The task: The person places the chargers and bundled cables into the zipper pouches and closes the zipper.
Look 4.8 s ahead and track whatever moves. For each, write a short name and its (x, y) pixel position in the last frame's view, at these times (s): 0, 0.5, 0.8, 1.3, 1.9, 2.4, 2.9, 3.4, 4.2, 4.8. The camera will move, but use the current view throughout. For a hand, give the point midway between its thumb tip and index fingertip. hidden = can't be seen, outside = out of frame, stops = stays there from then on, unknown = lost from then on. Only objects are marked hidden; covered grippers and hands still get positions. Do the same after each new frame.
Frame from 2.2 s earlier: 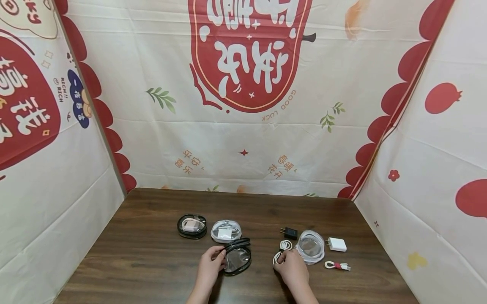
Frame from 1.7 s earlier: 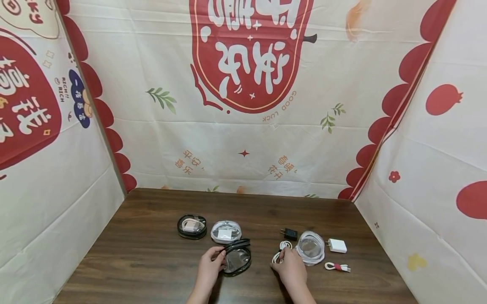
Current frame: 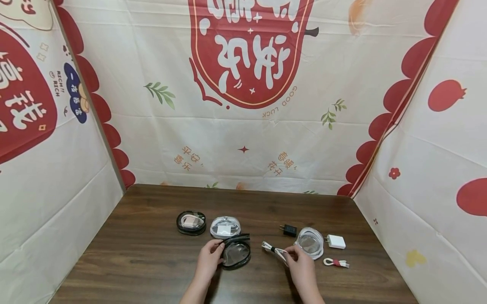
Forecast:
white bundled cable with black tie: (274, 251) (261, 251) (251, 255) (244, 257) (243, 256) stops
right hand: (292, 253) (279, 249) (267, 250) (261, 251) (262, 254) (260, 252) (257, 251) (255, 255) stops

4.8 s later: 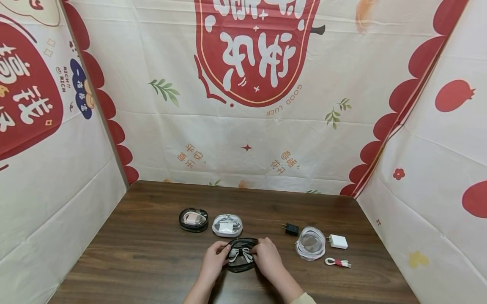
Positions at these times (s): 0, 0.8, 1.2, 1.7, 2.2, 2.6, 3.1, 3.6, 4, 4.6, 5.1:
black charger: (291, 230) (291, 230) (291, 230) (291, 230) (291, 230) (292, 228) (291, 229) (289, 228) (284, 228) (281, 241) (274, 252)
right hand: (260, 254) (265, 252) (263, 252) (265, 253) (281, 242) (297, 229) (302, 229) (300, 229) (294, 230) (292, 243) (285, 255)

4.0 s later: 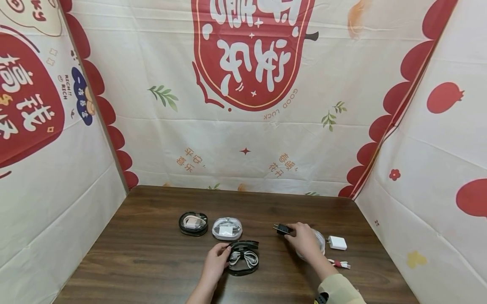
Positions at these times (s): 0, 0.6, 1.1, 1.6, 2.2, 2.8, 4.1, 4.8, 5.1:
black charger: (283, 230) (281, 243) (274, 254) (257, 265) (248, 265) (247, 264) hidden hidden hidden
right hand: (294, 231) (291, 245) (285, 256) (267, 265) (258, 264) (261, 261) (245, 265) (246, 272) (245, 273)

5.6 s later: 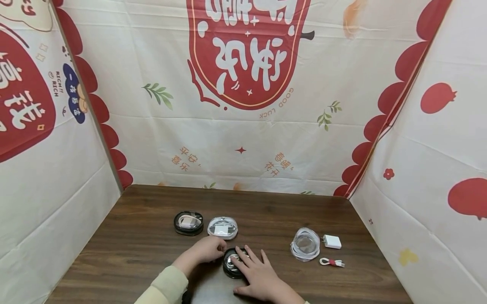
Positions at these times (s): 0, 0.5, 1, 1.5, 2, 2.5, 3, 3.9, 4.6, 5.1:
left hand: (229, 255) (228, 263) (229, 266) (235, 257) (234, 257) (234, 264) (235, 266) (235, 255) (233, 261) (233, 264)

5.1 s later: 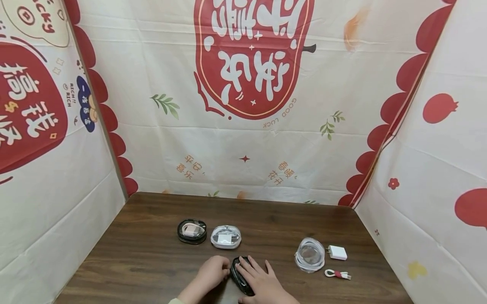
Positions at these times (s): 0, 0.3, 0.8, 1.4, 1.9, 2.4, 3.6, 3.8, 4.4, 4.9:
left hand: (236, 273) (236, 269) (240, 264) (239, 272) (241, 280) (238, 272) (238, 268) (238, 272) (237, 274) (238, 263)

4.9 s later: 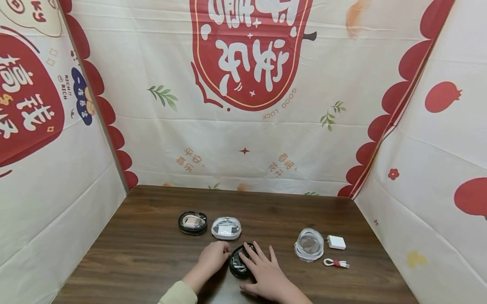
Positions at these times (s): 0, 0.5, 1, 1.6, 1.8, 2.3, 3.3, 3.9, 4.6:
left hand: (238, 255) (238, 254) (234, 262) (235, 268) (233, 266) (233, 258) (234, 261) (237, 267) (237, 254)

